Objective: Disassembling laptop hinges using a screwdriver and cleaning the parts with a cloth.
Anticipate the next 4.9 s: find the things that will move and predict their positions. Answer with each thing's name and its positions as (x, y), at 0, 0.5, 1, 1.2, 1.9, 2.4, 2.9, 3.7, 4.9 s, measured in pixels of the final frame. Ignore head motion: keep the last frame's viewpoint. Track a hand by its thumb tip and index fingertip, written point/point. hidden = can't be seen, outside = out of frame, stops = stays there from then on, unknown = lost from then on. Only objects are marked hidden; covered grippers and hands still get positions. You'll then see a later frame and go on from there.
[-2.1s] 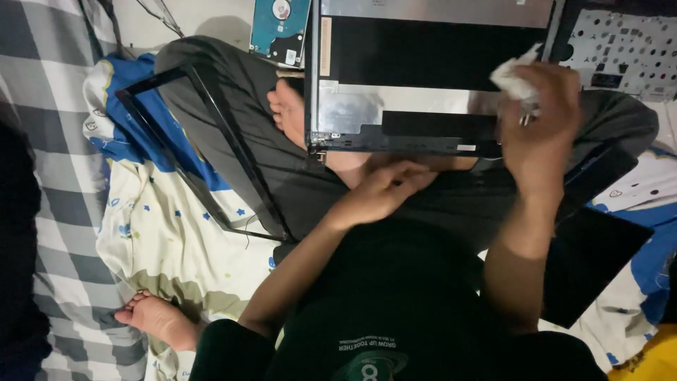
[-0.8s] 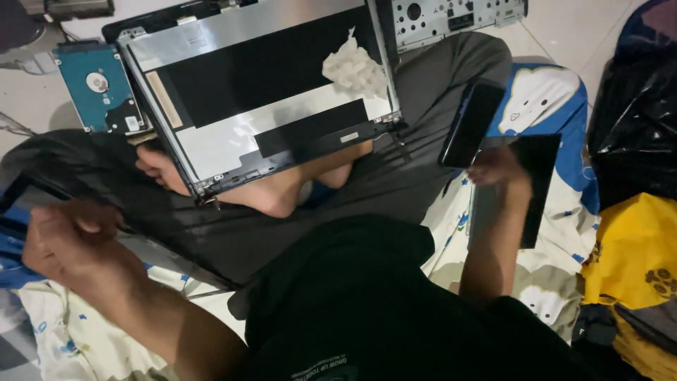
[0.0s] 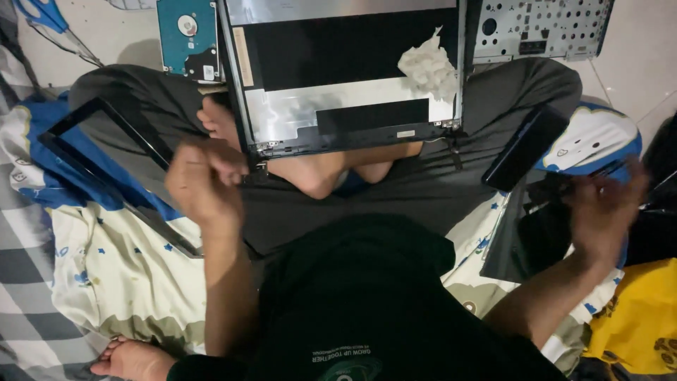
black precision screwdriver: (603, 174) (435, 157) (365, 173) (367, 177) (379, 206) (382, 189) (291, 119) (258, 133) (244, 154)
left hand: (199, 154)/(226, 172) (367, 180)/(374, 168) (319, 169)/(321, 164) (320, 177)/(320, 174) (341, 214)/(338, 212) (346, 206)/(341, 200) (218, 169)/(226, 161) (241, 147)/(238, 141) (238, 144)/(235, 138)
right hand: (579, 178)/(613, 157) (440, 159)/(463, 141) (374, 175)/(371, 167) (377, 175)/(370, 174) (378, 207)/(380, 195) (372, 193)/(371, 186) (275, 131)/(268, 125) (247, 142)/(239, 135) (241, 151)/(231, 152)

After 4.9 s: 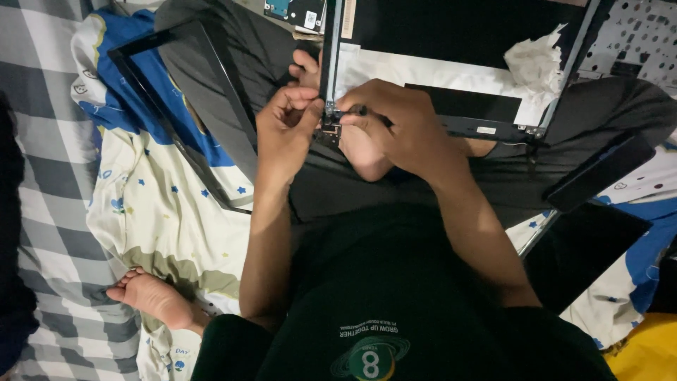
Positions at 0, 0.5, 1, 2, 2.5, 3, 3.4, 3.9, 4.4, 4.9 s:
black precision screwdriver: (348, 112) (346, 116) (339, 117) (348, 111) (348, 110) (349, 109) (341, 109) (377, 92) (418, 85) (446, 93)
left hand: (318, 102)/(316, 94) (318, 100)/(318, 91) (341, 122)/(353, 104) (345, 118)/(360, 108) (348, 117)/(358, 110) (341, 117)/(354, 108) (345, 118)/(347, 89) (341, 102)/(337, 84) (343, 109)/(348, 90) (378, 121)/(378, 98)
right hand: (345, 108)/(337, 107) (354, 113)/(338, 121) (344, 113)/(323, 110) (347, 107)/(336, 105) (345, 111)/(331, 106) (341, 110)/(328, 110) (345, 107)/(331, 98) (365, 107)/(363, 90) (419, 84)/(422, 74) (452, 92)/(452, 80)

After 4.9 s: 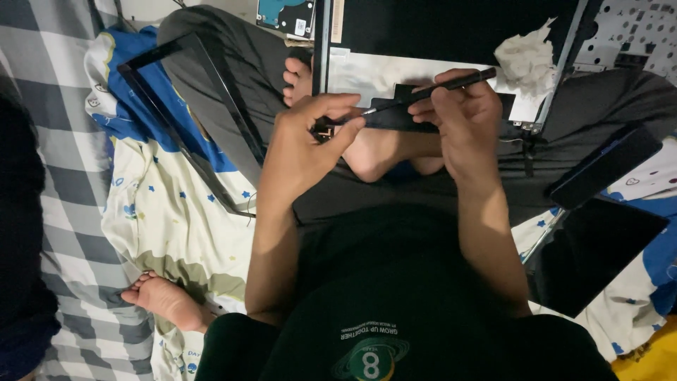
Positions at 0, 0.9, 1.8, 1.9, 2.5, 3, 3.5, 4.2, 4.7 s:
black precision screwdriver: (431, 92) (461, 92) (468, 95) (462, 92) (360, 89) (351, 87) (348, 87) (339, 97) (333, 103)
left hand: (360, 121)/(360, 99) (358, 90)/(358, 85) (354, 76)/(361, 72) (350, 75)/(355, 70) (347, 91)/(358, 69) (339, 96)/(349, 77) (337, 96)/(344, 77) (334, 104)/(344, 85) (333, 110)/(344, 99)
right hand: (435, 90)/(436, 79) (463, 91)/(470, 83) (467, 94)/(472, 84) (458, 92)/(460, 83) (346, 99)/(341, 94) (339, 100)/(336, 92) (339, 99)/(335, 94) (330, 106)/(326, 98) (333, 110)/(319, 104)

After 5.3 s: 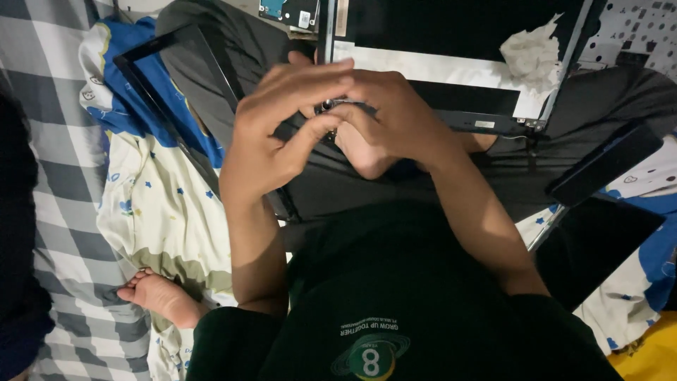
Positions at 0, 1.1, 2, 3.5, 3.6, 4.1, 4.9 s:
black precision screwdriver: (328, 105) (338, 106) (340, 102) (342, 101) (342, 101) (381, 72) (446, 80)
left hand: (340, 116)/(348, 87) (341, 113)/(343, 103) (344, 113)/(345, 96) (337, 109)/(351, 96) (332, 106)/(349, 92) (311, 82)/(319, 68) (374, 108)/(377, 102)
right hand: (336, 105)/(319, 99) (324, 113)/(319, 93) (334, 106)/(325, 99) (333, 105)/(326, 100) (331, 103)/(322, 95) (376, 79)/(380, 64) (464, 77)/(465, 65)

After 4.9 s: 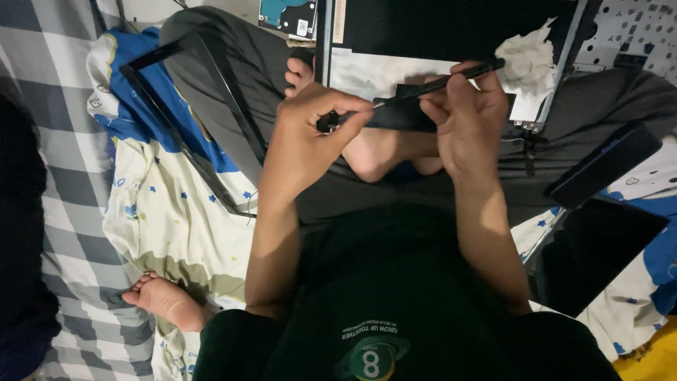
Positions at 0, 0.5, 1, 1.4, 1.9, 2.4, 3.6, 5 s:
black precision screwdriver: (439, 85) (471, 85) (466, 92) (468, 94) (467, 96) (358, 94) (326, 100) (318, 125)
left hand: (367, 112)/(370, 107) (339, 79)/(341, 99) (331, 78)/(359, 74) (335, 71)/(360, 71) (337, 69)/(358, 73) (329, 86)/(344, 70) (319, 105)/(327, 86) (332, 130)/(324, 116)
right hand: (456, 81)/(458, 70) (484, 84)/(490, 72) (477, 87)/(482, 79) (479, 91)/(482, 81) (477, 93)/(482, 81) (348, 104)/(345, 91) (325, 108)/(317, 103) (309, 129)/(312, 117)

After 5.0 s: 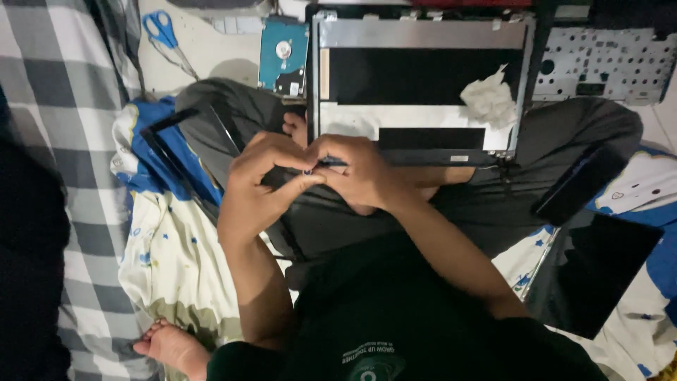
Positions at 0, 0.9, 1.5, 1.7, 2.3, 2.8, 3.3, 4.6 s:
black precision screwdriver: (311, 169) (316, 163) (315, 163) (314, 162) (317, 160) (313, 161) (321, 161) (403, 148)
left hand: (322, 173)/(314, 163) (308, 165)/(322, 163) (319, 168)/(314, 159) (317, 170)/(324, 154) (313, 163)/(324, 154) (309, 162)/(316, 150) (335, 171)/(318, 139) (343, 165)/(346, 161)
right hand: (305, 172)/(307, 162) (301, 165)/(301, 156) (307, 169)/(303, 158) (309, 162)/(298, 161) (308, 166)/(301, 164) (309, 166)/(301, 162) (315, 168)/(310, 159) (414, 147)/(412, 136)

